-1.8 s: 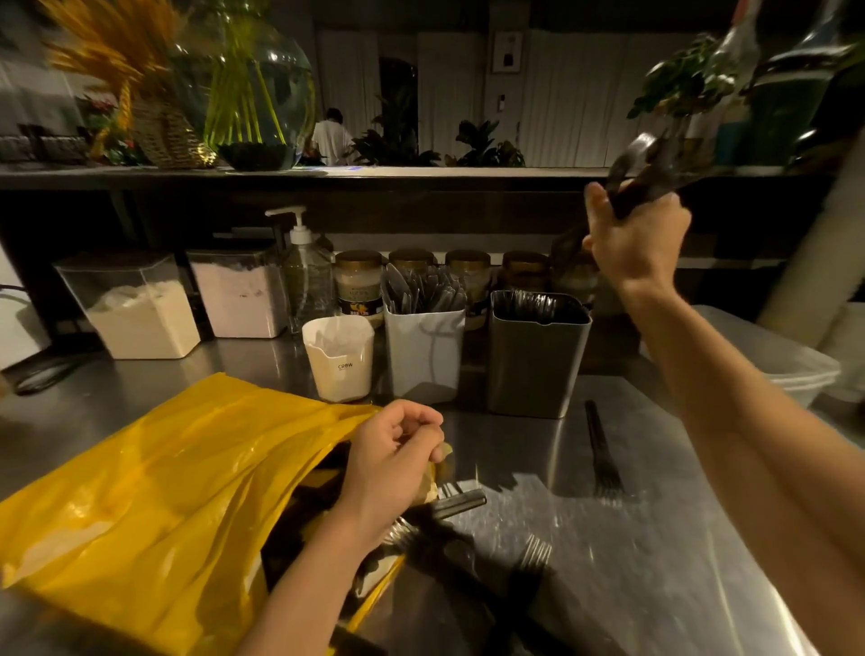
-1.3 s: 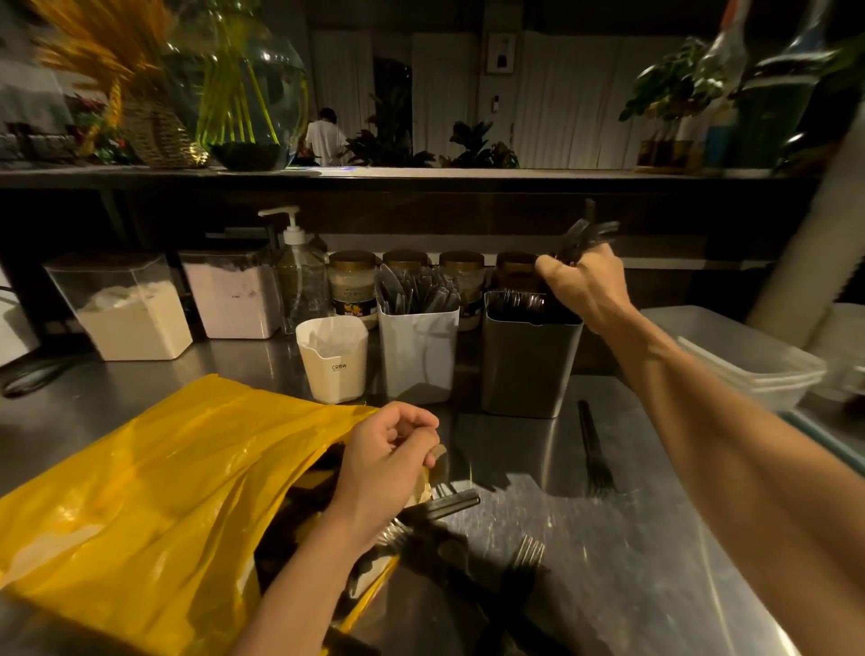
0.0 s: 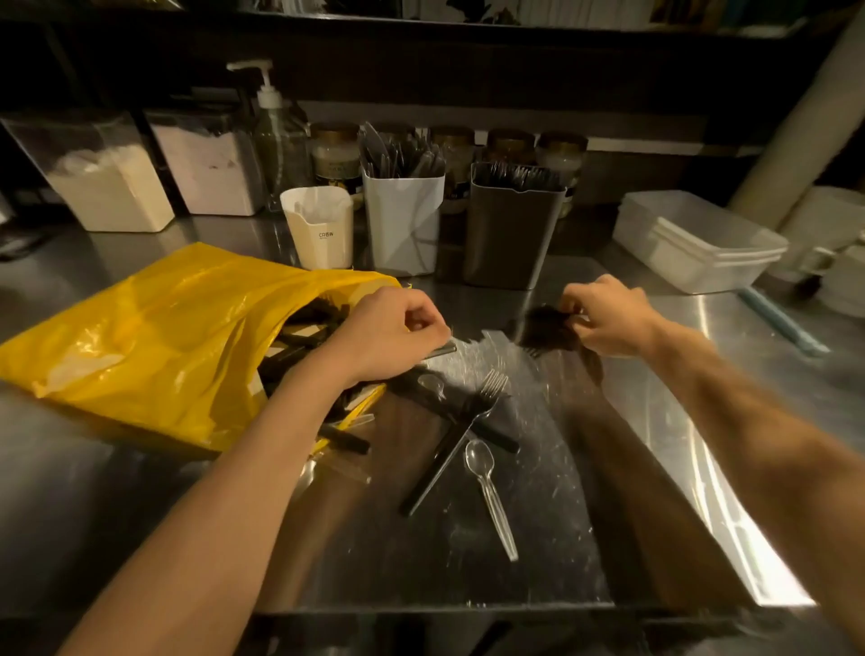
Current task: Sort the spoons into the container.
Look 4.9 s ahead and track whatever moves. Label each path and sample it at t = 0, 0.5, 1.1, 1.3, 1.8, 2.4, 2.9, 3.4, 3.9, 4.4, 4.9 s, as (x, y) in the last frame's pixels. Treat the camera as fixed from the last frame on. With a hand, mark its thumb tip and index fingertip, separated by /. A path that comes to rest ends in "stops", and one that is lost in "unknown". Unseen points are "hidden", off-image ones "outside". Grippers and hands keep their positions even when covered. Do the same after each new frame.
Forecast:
black plastic fork: (551, 325) (488, 410) (458, 358) (436, 351) (397, 303) (424, 262) (365, 233) hidden hidden hidden hidden
bunch of black plastic forks: (457, 440) (438, 460) (392, 309) (380, 272) (311, 240) (310, 246) (364, 253) (294, 233) (292, 232) (281, 233) (305, 242)
left hand: (448, 328)/(448, 333) (455, 467)/(435, 466) (395, 309)/(386, 340) (376, 279)/(379, 289) (322, 246)/(329, 251) (319, 260)/(325, 274) (417, 311)/(411, 273) (320, 241)/(324, 257) (315, 240)/(324, 262) (304, 235)/(315, 267) (333, 233)/(331, 266)
right hand: (576, 319)/(565, 316) (476, 462)/(506, 443) (453, 394)/(466, 379) (444, 387)/(447, 380) (386, 358)/(396, 341) (431, 308)/(435, 300) (350, 243)/(352, 259) (346, 314)/(377, 320) (383, 353)/(403, 354) (468, 283)/(466, 301) (420, 286)/(418, 296)

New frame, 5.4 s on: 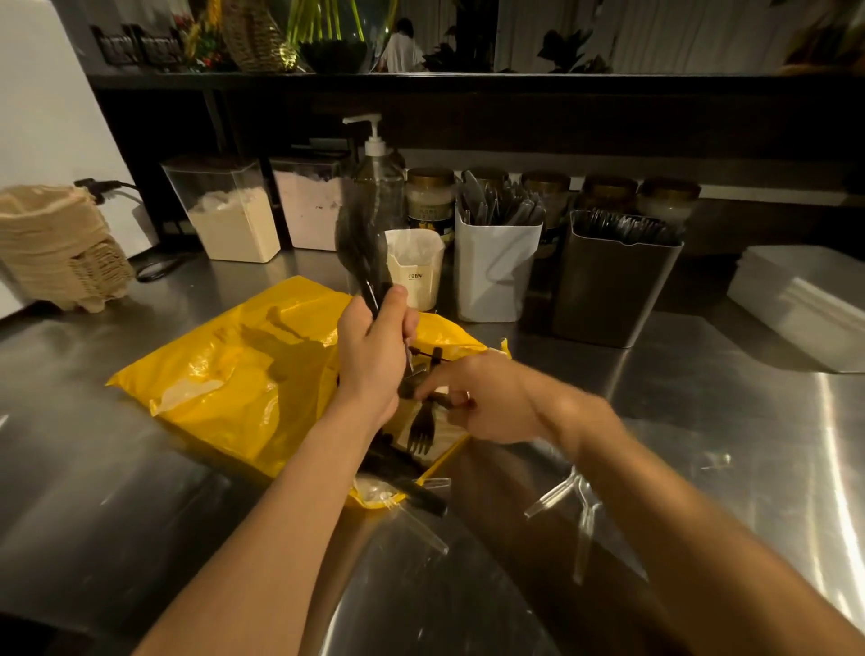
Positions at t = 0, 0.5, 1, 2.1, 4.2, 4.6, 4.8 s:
bunch of black plastic forks: (373, 284) (396, 290) (493, 315) (665, 157) hidden hidden hidden
left hand: (399, 287)/(406, 306) (412, 294)/(426, 285) (507, 378)/(507, 389) (477, 326)/(493, 337) (439, 312)/(445, 336) (399, 317)/(420, 350) (380, 315)/(406, 336)
right hand: (451, 411)/(411, 398) (455, 313)/(457, 320) (451, 322)/(449, 335) (615, 171)/(640, 178) unknown

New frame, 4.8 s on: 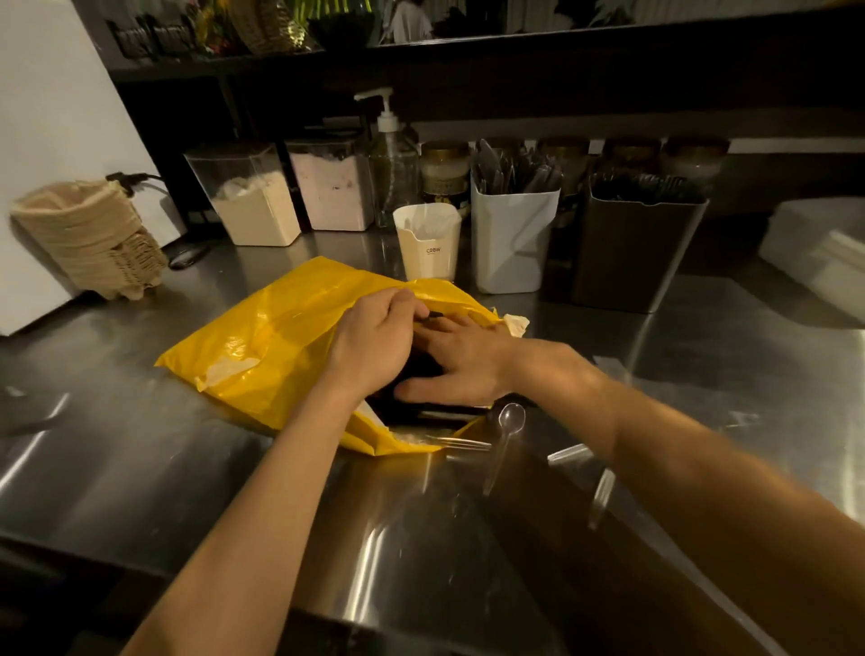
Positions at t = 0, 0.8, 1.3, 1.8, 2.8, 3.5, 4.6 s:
yellow plastic bag: (304, 349) (312, 352) (321, 349) (324, 348) (336, 342) stops
large bunch of black plastic forks: (432, 379) (494, 372) (541, 366) (517, 349) (550, 324) (639, 202) (570, 278)
left hand: (401, 287)/(427, 307) (432, 315)/(439, 333) (490, 309)/(497, 326) (473, 293)/(493, 311) (470, 286)/(464, 337) (616, 331)/(568, 255) (419, 183)/(446, 218)
right hand: (397, 395)/(400, 342) (495, 396)/(480, 363) (548, 400)/(528, 318) (517, 374)/(514, 347) (547, 345)/(548, 339) (598, 203)/(587, 189) (527, 263)/(516, 256)

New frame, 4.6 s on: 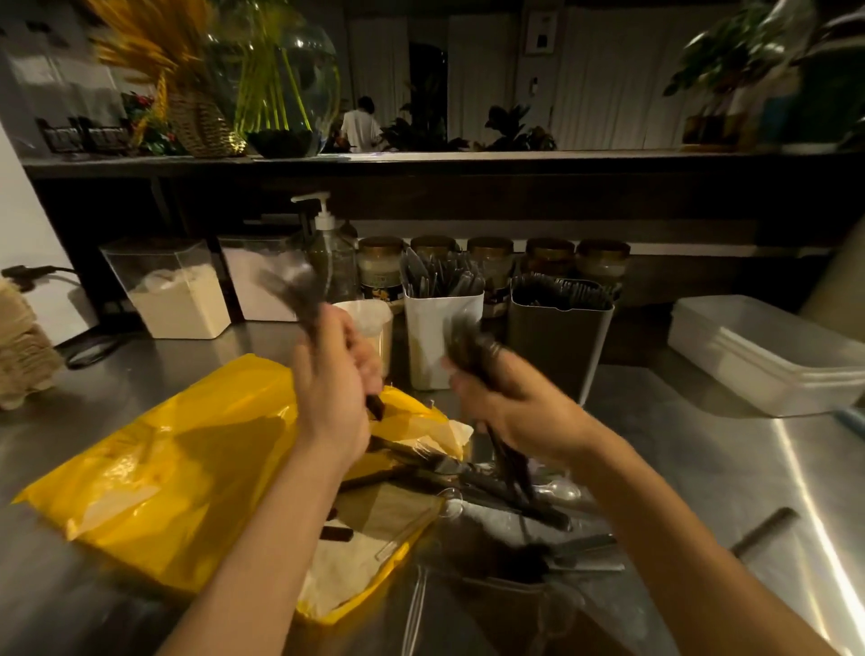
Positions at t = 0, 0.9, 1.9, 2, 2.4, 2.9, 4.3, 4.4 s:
large bunch of black plastic forks: (489, 392) (478, 385) (491, 377) (491, 376) (476, 409) (490, 348) (590, 204) (586, 203)
left hand: (333, 300)/(361, 336) (495, 425)/(504, 426) (480, 400)/(503, 420) (478, 400)/(506, 417) (521, 461)/(521, 459) (430, 368)/(465, 360) (455, 388)/(466, 390) (455, 389)/(465, 391)
right hand: (446, 378)/(437, 368) (464, 380)/(446, 315) (477, 359)/(457, 359) (481, 363)/(458, 358) (452, 409)/(422, 399) (453, 346)/(440, 351) (565, 203)/(571, 208) (555, 210)/(559, 211)

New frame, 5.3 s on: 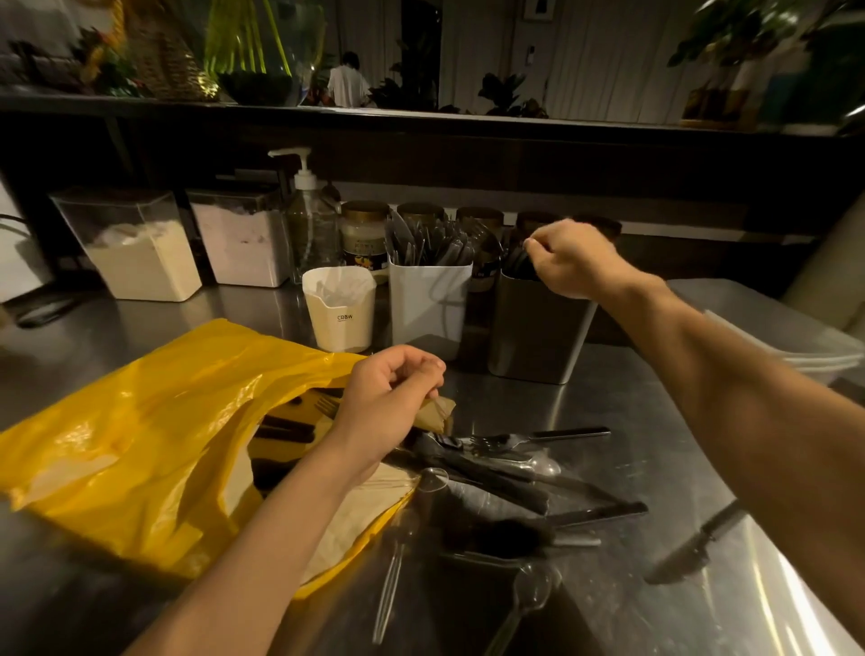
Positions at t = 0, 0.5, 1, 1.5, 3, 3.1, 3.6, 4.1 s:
bunch of black plastic knives: (487, 477) (446, 463) (430, 445) (457, 357) (485, 290) (485, 291) (478, 329) (459, 352)
few black plastic forks: hidden hidden hidden hidden (433, 410) (435, 408) (446, 417) (445, 425)
left hand: (435, 359)/(444, 367) (412, 378)/(397, 414) (364, 354)/(366, 389) (355, 311)/(364, 318) (480, 393)/(504, 396) (486, 387)/(506, 386) (490, 412)/(497, 399) (479, 404)/(480, 380)
right hand: (528, 244)/(527, 252) (454, 489)/(455, 445) (460, 454)/(464, 439) (477, 378)/(488, 391) (464, 324)/(458, 305) (456, 329)/(456, 299) (445, 351)/(446, 330) (430, 362)/(433, 319)

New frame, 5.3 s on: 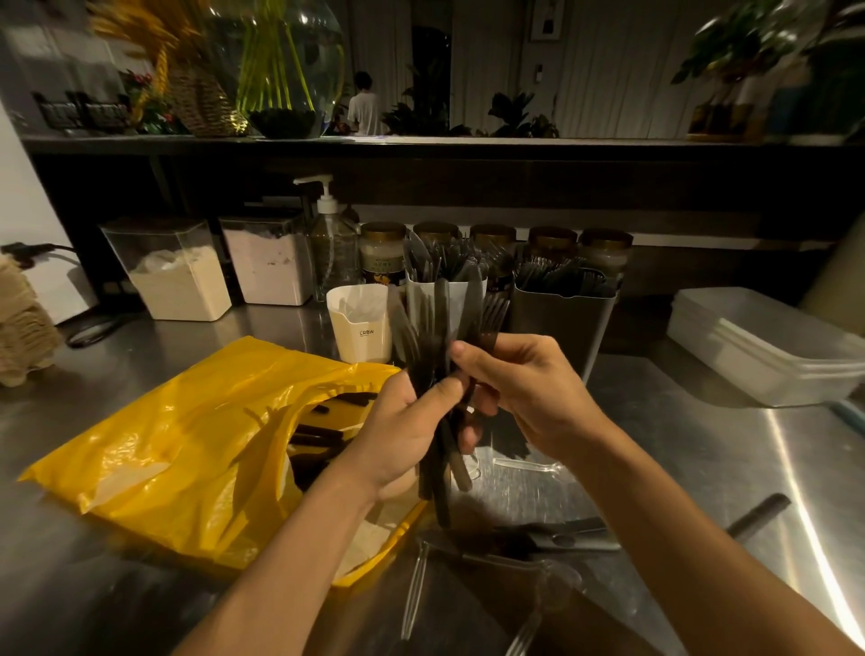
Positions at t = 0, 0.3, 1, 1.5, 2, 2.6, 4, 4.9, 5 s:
bunch of black plastic knives: (430, 385) (419, 376) (434, 383) (436, 390) (447, 368) (431, 365) (426, 375) (401, 367) (400, 366)
few black plastic forks: (484, 354) (484, 360) (505, 361) (507, 367) (545, 329) (576, 279) hidden hidden hidden
left hand: (469, 375)/(486, 385) (449, 366)/(476, 360) (472, 393)/(466, 395) (440, 361)/(458, 412) (460, 364)/(459, 408) (434, 357)/(455, 391) (429, 357)/(459, 364) (394, 341)/(421, 343) (395, 343)/(423, 344)
right hand: (458, 350)/(450, 370) (467, 344)/(456, 360) (437, 363)/(457, 358) (448, 358)/(459, 324) (542, 294)/(542, 286) (550, 248)/(533, 280) (560, 224)/(567, 234) (430, 377)/(436, 360) (415, 381)/(422, 382)

